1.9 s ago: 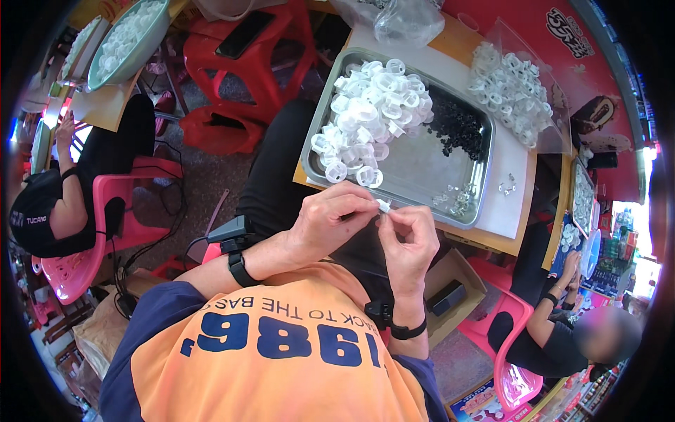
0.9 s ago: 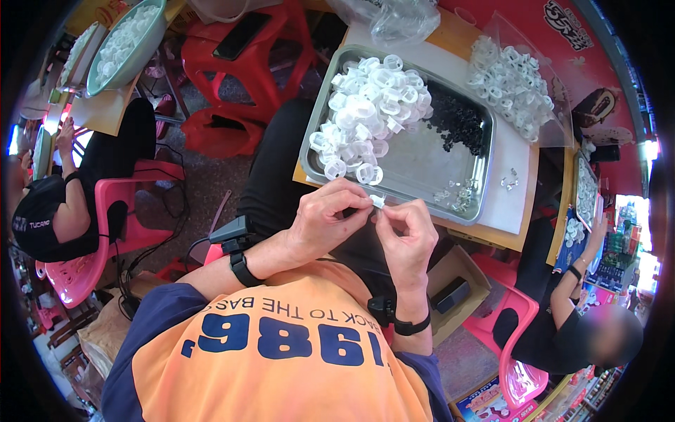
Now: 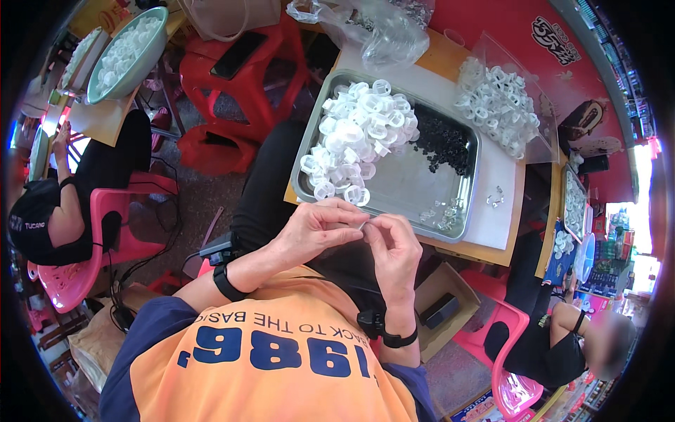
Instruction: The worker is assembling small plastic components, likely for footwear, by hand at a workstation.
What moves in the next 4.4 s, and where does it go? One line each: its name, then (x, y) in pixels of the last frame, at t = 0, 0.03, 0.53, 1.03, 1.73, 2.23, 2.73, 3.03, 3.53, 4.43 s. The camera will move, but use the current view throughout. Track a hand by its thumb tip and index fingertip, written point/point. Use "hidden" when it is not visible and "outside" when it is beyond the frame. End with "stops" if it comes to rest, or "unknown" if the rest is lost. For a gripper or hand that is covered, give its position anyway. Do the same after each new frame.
small black plastic insert: hidden hidden (399, 233) (389, 237) (373, 231) (373, 231) (373, 230) (371, 230) (367, 229) hidden
left hand: (354, 234)/(366, 216) (354, 234)/(365, 216) (345, 206)/(364, 203) (346, 211)/(367, 217) (352, 226)/(368, 216) (357, 235)/(368, 222) (360, 232)/(370, 220) (357, 234)/(367, 221) (355, 229)/(362, 217) (353, 228)/(357, 220)
right hand: (369, 225)/(375, 220) (368, 225)/(374, 220) (401, 237)/(401, 232) (388, 241)/(390, 235) (372, 234)/(380, 232) (372, 233)/(380, 232) (374, 231)/(382, 229) (370, 231)/(377, 229) stops

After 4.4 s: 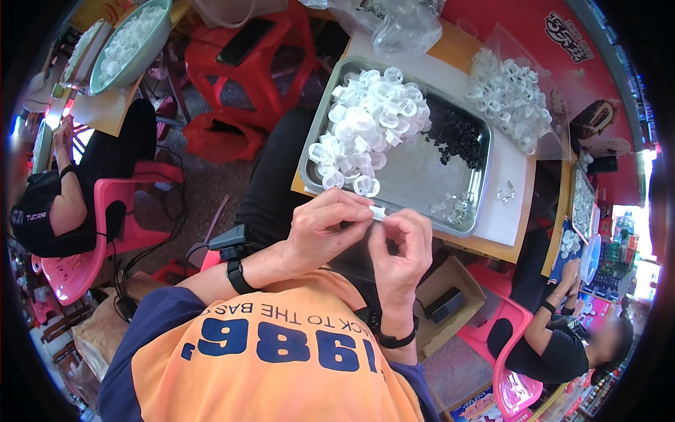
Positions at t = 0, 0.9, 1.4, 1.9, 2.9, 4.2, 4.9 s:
translucent white plastic cap: (377, 213) (382, 228) (377, 218) (374, 215) (365, 215) (398, 189) (379, 212)
left hand: (362, 220)/(366, 212) (367, 239)/(371, 231) (362, 229)/(366, 220) (359, 220)/(361, 211) (356, 221)/(355, 215) (347, 193)/(355, 189) (368, 209)/(379, 188)
right hand: (375, 224)/(385, 219) (376, 233)/(390, 239) (373, 228)/(385, 225) (371, 225)/(382, 225) (366, 223)/(376, 222) (404, 190)/(402, 186) (384, 213)/(379, 207)

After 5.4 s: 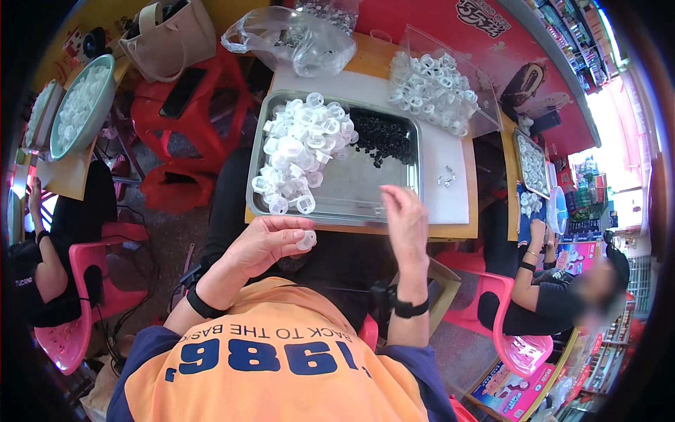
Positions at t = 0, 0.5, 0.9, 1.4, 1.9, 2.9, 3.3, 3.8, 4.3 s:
translucent white plastic cap: (306, 241) (299, 238) (321, 227) (306, 231) (305, 233) (307, 224) (308, 228) (311, 222) (314, 221)
tiny metal clip: hidden hidden (339, 217) (332, 221) (328, 223) (313, 225) hidden hidden hidden
left hand: (297, 230)/(308, 223) (298, 220)/(309, 223) (324, 205)/(330, 211) (319, 209)/(323, 217) (319, 213)/(321, 219) (298, 211)/(320, 202) (300, 215)/(320, 206) (302, 211)/(319, 201) (302, 211)/(320, 208)
right hand: (381, 195)/(380, 189) (386, 194)/(386, 190) (343, 218)/(344, 213) (336, 224)/(339, 217) (333, 228)/(334, 221) (318, 232)/(322, 225) (313, 235)/(314, 228) (313, 234)/(315, 226) (312, 237)/(311, 221)

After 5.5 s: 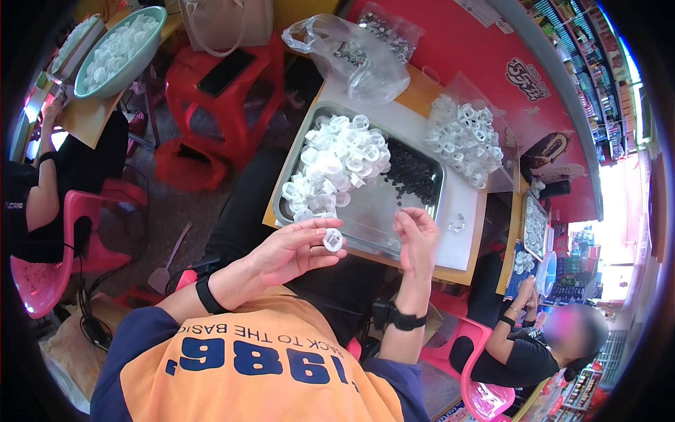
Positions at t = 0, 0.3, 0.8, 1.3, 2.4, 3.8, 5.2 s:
translucent white plastic cap: (333, 241) (333, 238) (334, 240) (336, 241) (330, 255) (336, 245) (337, 240)
small black plastic insert: (401, 210) (390, 227) (391, 234) (372, 237) (335, 250) hidden hidden
left hand: (321, 227)/(336, 220) (322, 225)/(338, 219) (322, 227)/(338, 223) (324, 227)/(340, 225) (326, 235)/(333, 244) (325, 246)/(326, 240) (325, 248)/(329, 242)
right hand: (396, 213)/(396, 211) (392, 235)/(392, 220) (397, 235)/(390, 228) (376, 241)/(373, 231) (339, 253)/(340, 245) (337, 248)/(342, 243) (339, 249)/(348, 246)

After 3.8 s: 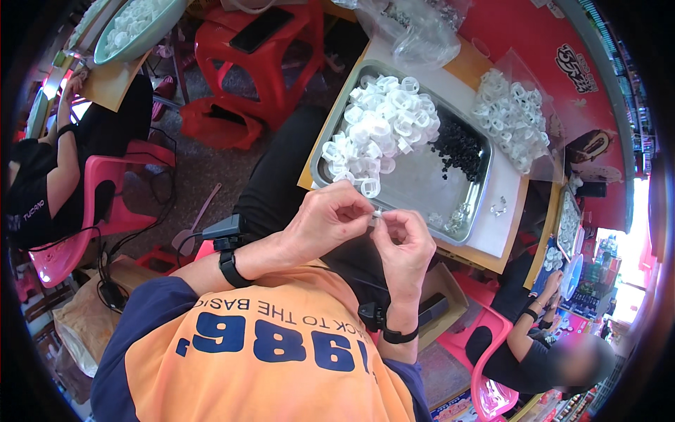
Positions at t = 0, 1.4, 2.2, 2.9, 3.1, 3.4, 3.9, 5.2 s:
left hand: (365, 216)/(367, 210) (365, 219)/(372, 213) (362, 235)/(369, 228) (362, 225)/(366, 215) (361, 224)/(367, 215) (360, 220)/(363, 213) (361, 213)/(365, 207) (359, 225)/(363, 218)
right hand: (378, 220)/(384, 215) (379, 221)/(391, 219) (380, 224)/(393, 225) (377, 226)/(386, 223) (377, 226)/(386, 221) (375, 223)/(384, 222) (376, 219)/(385, 216) (375, 227)/(387, 229)

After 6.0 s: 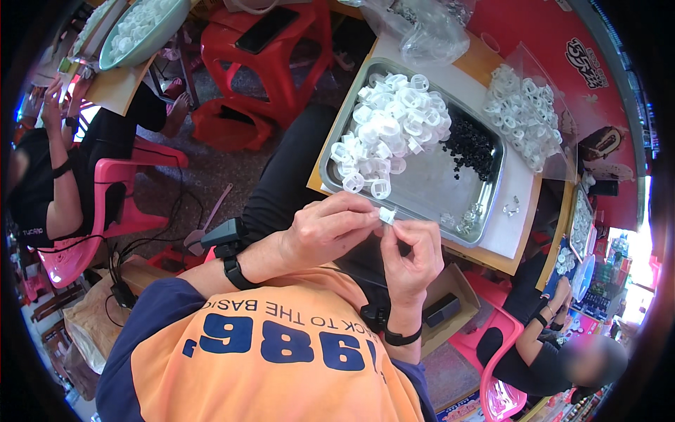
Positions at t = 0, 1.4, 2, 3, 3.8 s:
left hand: (370, 221)/(374, 213) (369, 214)/(380, 205) (367, 209)/(381, 205) (366, 210)/(382, 202) (368, 220)/(373, 213)
right hand: (384, 225)/(395, 226) (385, 220)/(393, 217) (389, 224)/(398, 221) (388, 217)/(394, 212) (383, 224)/(393, 219)

